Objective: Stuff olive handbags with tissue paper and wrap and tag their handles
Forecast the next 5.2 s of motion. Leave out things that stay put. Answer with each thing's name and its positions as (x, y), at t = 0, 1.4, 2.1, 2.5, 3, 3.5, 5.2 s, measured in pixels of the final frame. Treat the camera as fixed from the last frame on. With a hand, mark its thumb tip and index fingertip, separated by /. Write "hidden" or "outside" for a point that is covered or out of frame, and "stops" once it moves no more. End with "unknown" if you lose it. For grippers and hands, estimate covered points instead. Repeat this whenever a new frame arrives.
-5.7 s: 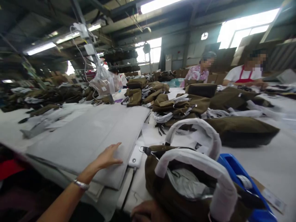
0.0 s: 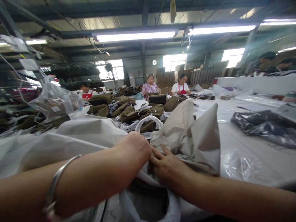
olive handbag with white-wrapped handles: (150, 197) (150, 197) (150, 197) (150, 197) (150, 197) (158, 185) (151, 179)
large tissue paper sheet: (155, 148) (154, 158) (154, 160) (154, 162) (154, 167) (147, 159) (133, 161)
coiled dark strap: hidden hidden (121, 121) (158, 148) (154, 150) hidden hidden
right hand: (152, 170)/(147, 164) (159, 177)/(154, 172) (159, 174)/(157, 172) unknown

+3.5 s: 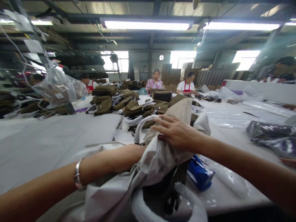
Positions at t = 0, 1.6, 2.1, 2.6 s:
olive handbag with white-wrapped handles: (162, 185) (155, 178) (146, 183) (148, 183)
large tissue paper sheet: (153, 157) (138, 157) (119, 147) (143, 140)
right hand: (159, 136)/(152, 128) (153, 162)/(140, 157) (137, 173)/(122, 145) (152, 156)/(145, 135)

